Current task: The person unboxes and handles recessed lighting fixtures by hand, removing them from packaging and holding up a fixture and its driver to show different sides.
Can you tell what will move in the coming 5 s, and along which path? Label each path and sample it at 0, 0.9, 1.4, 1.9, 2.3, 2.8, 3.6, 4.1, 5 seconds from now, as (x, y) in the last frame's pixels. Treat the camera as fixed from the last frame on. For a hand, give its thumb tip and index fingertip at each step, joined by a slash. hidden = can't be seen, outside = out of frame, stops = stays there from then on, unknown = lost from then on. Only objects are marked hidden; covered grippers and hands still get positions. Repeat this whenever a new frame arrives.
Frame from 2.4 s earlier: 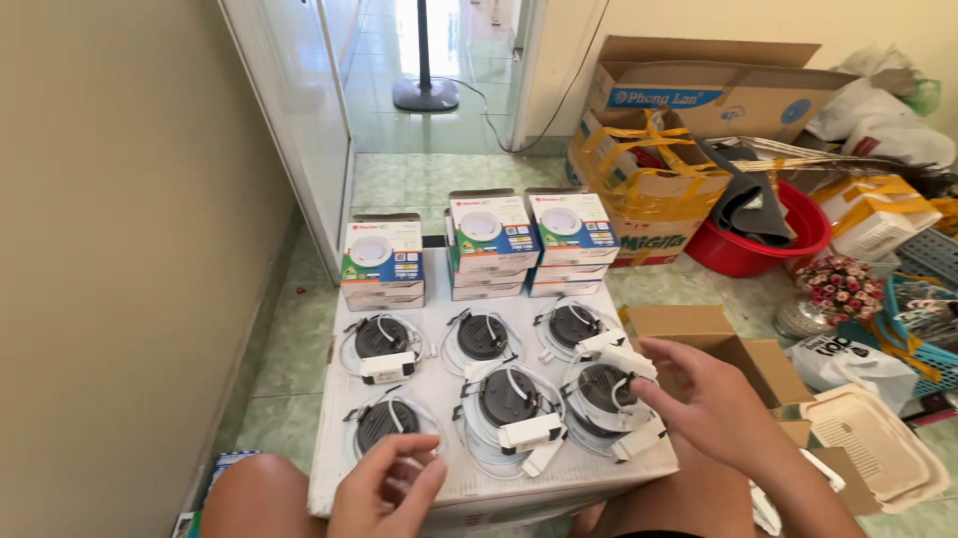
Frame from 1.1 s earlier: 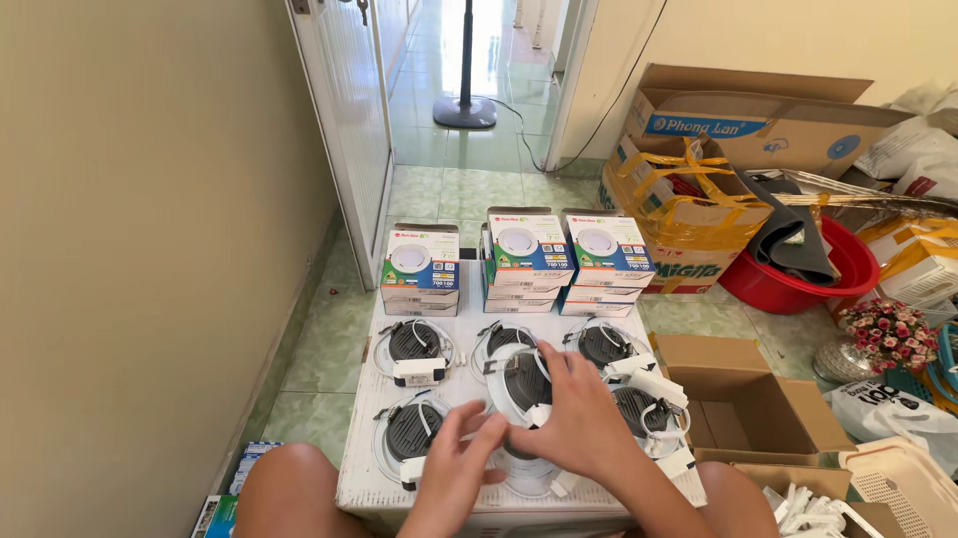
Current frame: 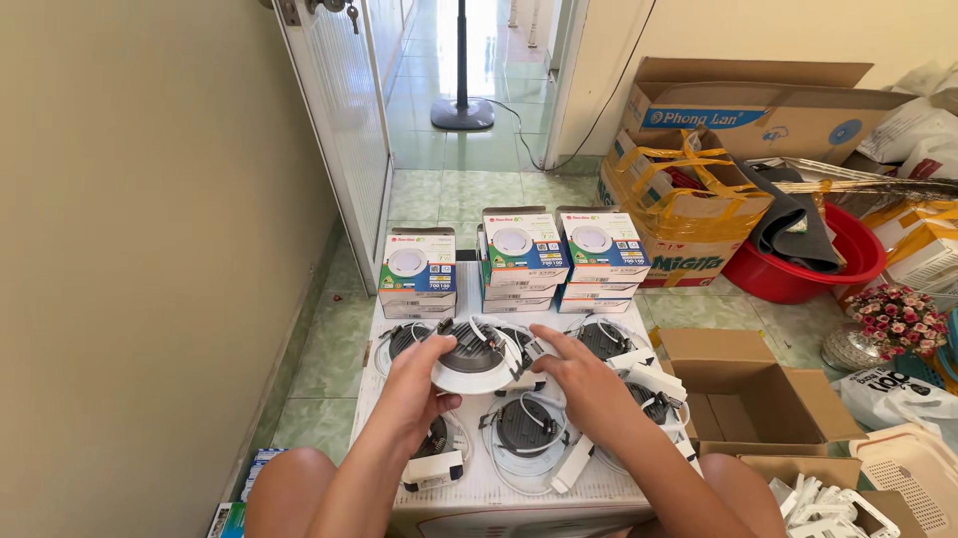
round white recessed downlight: (476, 357) (531, 301) (542, 284) (536, 306) (540, 315) (544, 316) (554, 303) stops
white LED driver box with cable: hidden (548, 380) (546, 373) (531, 374) (533, 378) (529, 378) (534, 394) (525, 399) (557, 465)
left hand: (452, 339)/(452, 345) (477, 310)/(484, 302) (482, 297)/(479, 281) (473, 325)/(468, 291) (476, 328)/(475, 300) (477, 330)/(478, 311) (490, 323)/(481, 284) (496, 309)/(489, 280) (494, 301)/(496, 314)
right hand: (591, 393)/(535, 374) (582, 310)/(579, 298) (593, 297)/(593, 290) (580, 329)/(593, 297) (586, 329)/(599, 299) (590, 334)/(600, 317) (610, 315)/(605, 283) (610, 305)/(598, 287) (617, 304)/(603, 326)

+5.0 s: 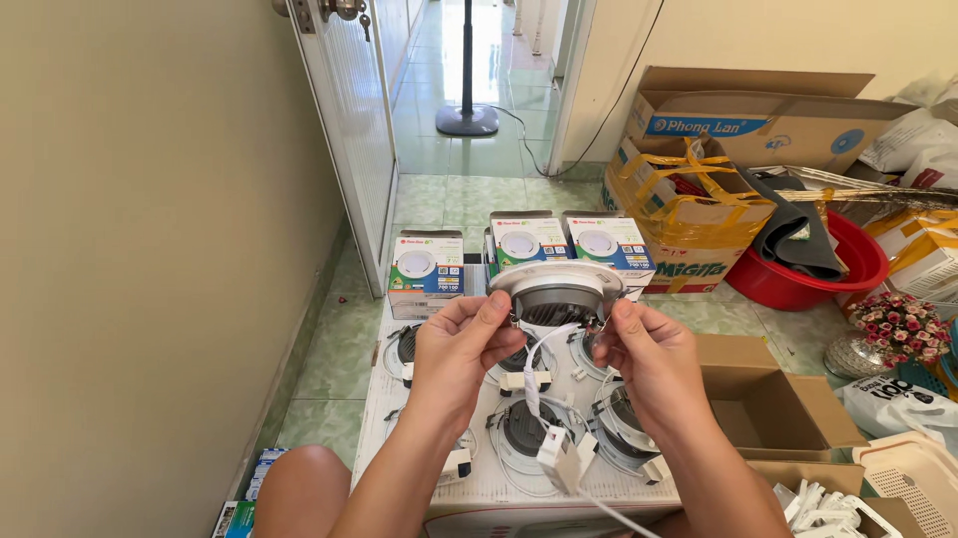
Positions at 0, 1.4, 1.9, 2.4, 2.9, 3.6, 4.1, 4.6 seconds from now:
round white recessed downlight: (557, 293) (575, 308) (583, 321) (565, 304) (545, 304) (509, 324) (547, 301) (547, 289)
white LED driver box with cable: (560, 456) (506, 403) (516, 392) (525, 381) (541, 392) (563, 411) (509, 428) (531, 445)
left hand: (501, 296)/(502, 310) (565, 312)/(546, 274) (583, 323)/(575, 298) (515, 309)/(516, 283) (497, 314)/(495, 282) (509, 330)/(503, 306) (498, 321)/(494, 286) (496, 299)/(499, 296)
right hand: (619, 302)/(605, 324) (575, 329)/(570, 308) (557, 346)/(555, 330) (604, 317)/(594, 298) (597, 318)/(598, 286) (538, 335)/(540, 315) (598, 305)/(591, 306) (583, 318)/(604, 303)

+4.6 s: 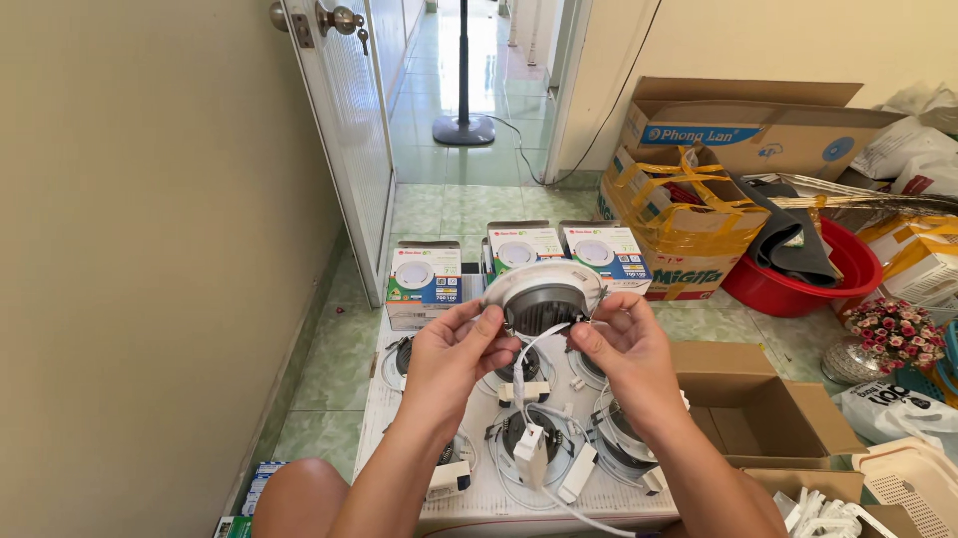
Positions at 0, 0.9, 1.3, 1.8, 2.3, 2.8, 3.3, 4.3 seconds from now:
round white recessed downlight: (545, 299) (544, 320) (548, 306) (555, 301) (547, 325) (555, 340) (545, 331) (550, 318)
white LED driver box with cable: (530, 456) (522, 442) (523, 430) (537, 436) (523, 449) (545, 455) (522, 429) (555, 448)
left hand: (494, 309)/(497, 306) (515, 314)/(502, 319) (523, 322)/(504, 310) (527, 332)/(504, 299) (519, 319)/(498, 310) (517, 319)/(510, 328) (510, 329)/(493, 312) (553, 359)/(532, 316)
right hand: (580, 328)/(601, 312) (575, 320)/(578, 319) (575, 324)/(582, 304) (582, 329)/(590, 296) (578, 325)/(590, 297) (590, 311)/(582, 330) (580, 319)/(581, 322) (575, 342)/(562, 331)

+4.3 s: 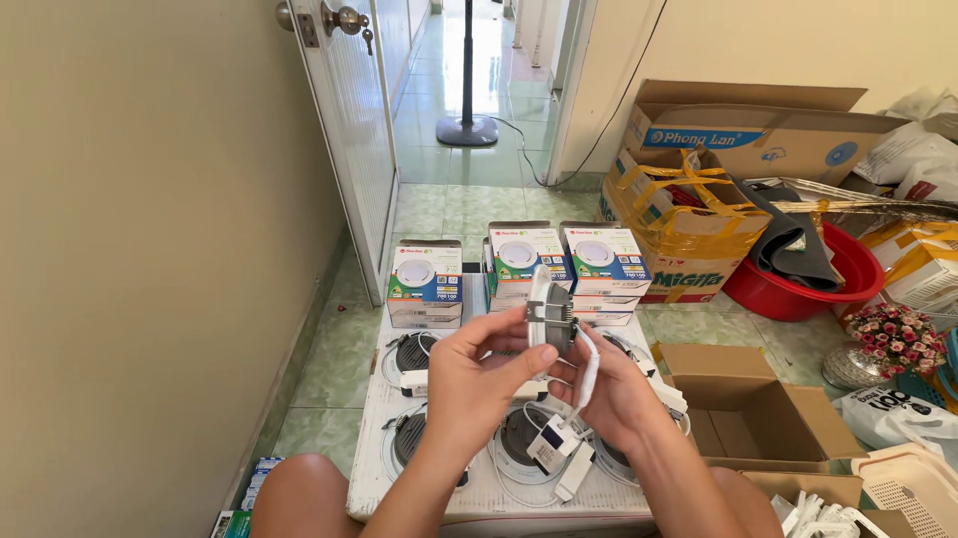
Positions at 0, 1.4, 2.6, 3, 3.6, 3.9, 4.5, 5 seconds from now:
round white recessed downlight: (549, 315) (549, 302) (573, 306) (551, 306) (509, 363) stops
white LED driver box with cable: (552, 444) (524, 424) (510, 433) (492, 434) (526, 380) (530, 378) (542, 377) (549, 372)
left hand: (551, 355)/(531, 313) (507, 324)/(491, 315) (495, 381)/(528, 366) (528, 459)/(521, 458) (558, 404)/(545, 381) (561, 408)/(549, 386) (557, 420)/(565, 375) (553, 420)/(549, 385)
right hand: (574, 340)/(562, 329) (569, 329)/(585, 309) (576, 347)/(590, 314) (573, 317)/(582, 303) (539, 361)/(545, 354) (543, 370)/(552, 346) (529, 405)/(552, 369) (564, 384)/(550, 373)

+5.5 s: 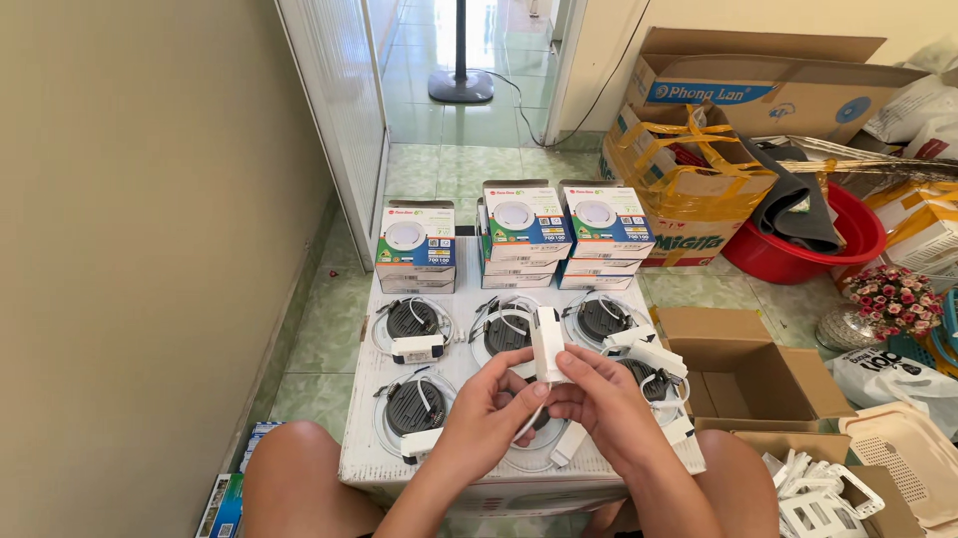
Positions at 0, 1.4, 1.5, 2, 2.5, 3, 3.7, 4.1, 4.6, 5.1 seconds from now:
white LED driver box with cable: (548, 345) (550, 344) (549, 343) (548, 346) (542, 346) (542, 346) (530, 351) (523, 353) stops
left hand: (543, 386)/(542, 355) (541, 382)/(538, 351) (542, 382)/(538, 352) (548, 385)/(546, 356) (539, 380)/(542, 374) (531, 368)/(546, 358) (515, 367)/(540, 358) (528, 370)/(524, 348) (516, 368)/(524, 343) (516, 368)/(533, 363)
right hand: (562, 359)/(548, 350) (577, 351)/(547, 356) (576, 350)/(550, 354) (564, 361)/(549, 358) (563, 363)/(556, 354) (544, 376)/(557, 340) (528, 392)/(536, 369) (525, 395)/(532, 383) (527, 389)/(520, 373) (514, 393)/(536, 377)

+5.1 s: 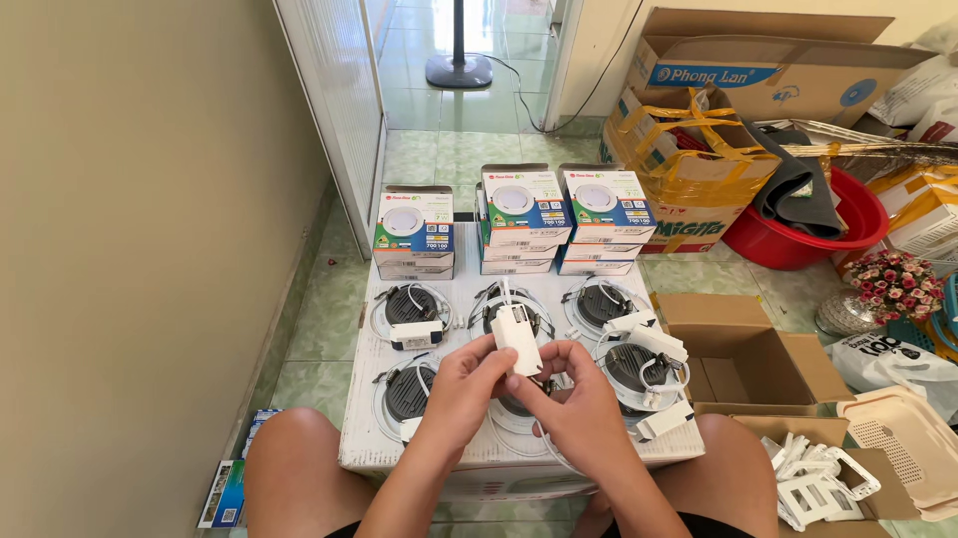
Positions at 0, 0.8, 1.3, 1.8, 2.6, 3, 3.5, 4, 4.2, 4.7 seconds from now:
white LED driver box with cable: (518, 341) (519, 344) (523, 350) (548, 330) (551, 330) (520, 321) (497, 302) (494, 314) (493, 313) (490, 342)
left hand: (513, 353)/(531, 348) (507, 359)/(529, 347) (536, 389)/(512, 333) (543, 366)/(536, 311) (537, 354)/(533, 306) (521, 341)/(501, 309) (483, 320)/(490, 293) (488, 327)/(488, 305) (486, 328)/(488, 305) (474, 352)/(491, 329)
right hand: (512, 379)/(534, 362) (503, 386)/(539, 360) (530, 337)/(524, 320) (563, 309)/(529, 319) (568, 308)/(530, 322) (535, 328)/(526, 303) (515, 349)/(523, 313) (518, 358)/(522, 324) (517, 362)/(526, 322) (495, 362)/(524, 300)

